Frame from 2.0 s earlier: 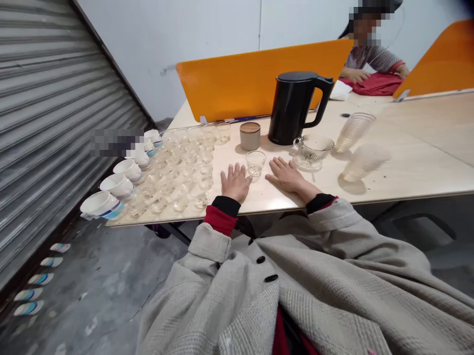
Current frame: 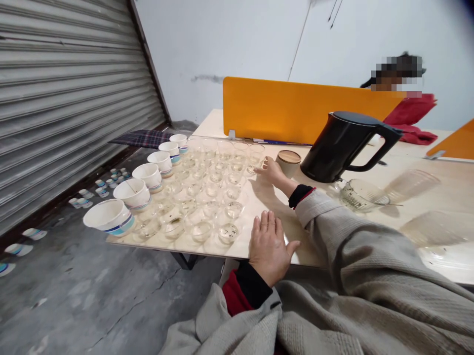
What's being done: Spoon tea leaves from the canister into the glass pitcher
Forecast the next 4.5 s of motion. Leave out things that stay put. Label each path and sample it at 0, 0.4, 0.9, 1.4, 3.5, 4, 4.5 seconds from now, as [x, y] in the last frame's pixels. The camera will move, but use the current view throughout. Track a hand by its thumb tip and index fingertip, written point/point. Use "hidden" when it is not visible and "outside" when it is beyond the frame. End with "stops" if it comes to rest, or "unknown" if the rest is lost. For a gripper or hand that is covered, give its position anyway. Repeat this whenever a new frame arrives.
left hand: [297, 240]/[278, 218] [281, 234]/[277, 216] [276, 232]/[275, 217] [277, 232]/[275, 217] unknown

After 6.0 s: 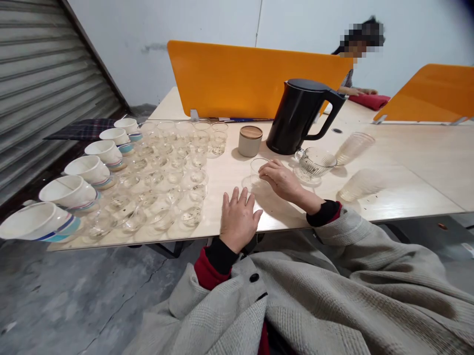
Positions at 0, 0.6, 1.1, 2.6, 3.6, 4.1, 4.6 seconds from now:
grey ceramic tea canister: [250, 143] [250, 143] [247, 144] [264, 206] [270, 205] stops
round wooden lid: [251, 132] [251, 132] [248, 133] [278, 196] [319, 193] [319, 189] [319, 189]
small gold spoon: hidden hidden hidden hidden hidden [320, 167] [316, 188]
left hand: [259, 210]/[254, 196] [259, 210]/[255, 196] [260, 211]/[255, 196] [277, 223]/[261, 184] [282, 222]/[262, 186] stops
right hand: [262, 175]/[260, 182] [266, 159]/[266, 146] [238, 141]/[245, 121] [259, 215]/[265, 179] [301, 196]/[310, 184] [329, 160]/[326, 165] [346, 193]/[337, 192]

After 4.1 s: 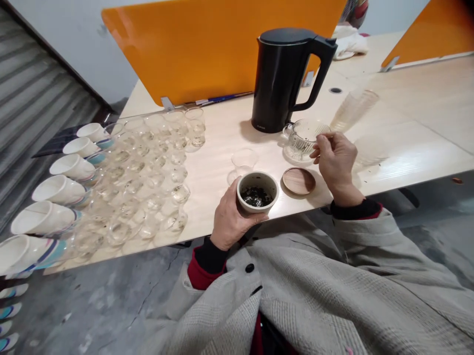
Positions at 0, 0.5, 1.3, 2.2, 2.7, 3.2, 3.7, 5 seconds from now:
grey ceramic tea canister: [257, 195] [257, 194] [257, 195] [257, 195] [256, 195] [256, 194] [257, 195] [247, 204]
round wooden lid: [298, 181] [298, 181] [298, 181] [298, 181] [298, 181] [298, 181] [298, 181] [249, 200]
small gold spoon: [310, 144] [295, 179] [275, 185] [262, 161] [259, 159] [318, 127] [315, 143] hidden
right hand: [318, 135]/[317, 140] [329, 182]/[318, 181] [296, 173]/[287, 180] [277, 159]/[269, 161] [273, 159]/[267, 162] [348, 127]/[338, 132] [324, 143]/[330, 134] [243, 227]/[235, 182]

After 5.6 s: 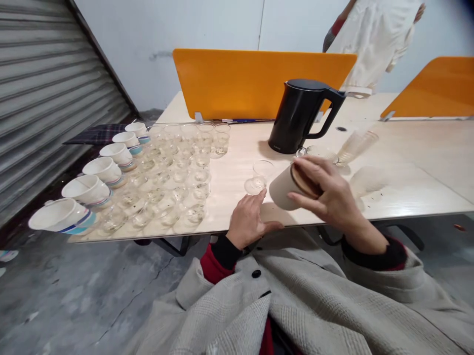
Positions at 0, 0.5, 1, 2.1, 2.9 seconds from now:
grey ceramic tea canister: [289, 188] [257, 138] [252, 146] stops
round wooden lid: [305, 180] [262, 125] [254, 136] stops
black electric kettle: [296, 116] [296, 116] [296, 116] [296, 118] [316, 85]
left hand: [286, 224]/[269, 190] [281, 221]/[271, 198] [282, 222]/[271, 199] [278, 216]/[272, 200] [277, 214]/[270, 201]
right hand: [287, 192]/[289, 160] [252, 138]/[255, 118] [251, 149]/[244, 133] [317, 96]/[325, 106] [352, 58]/[357, 78]

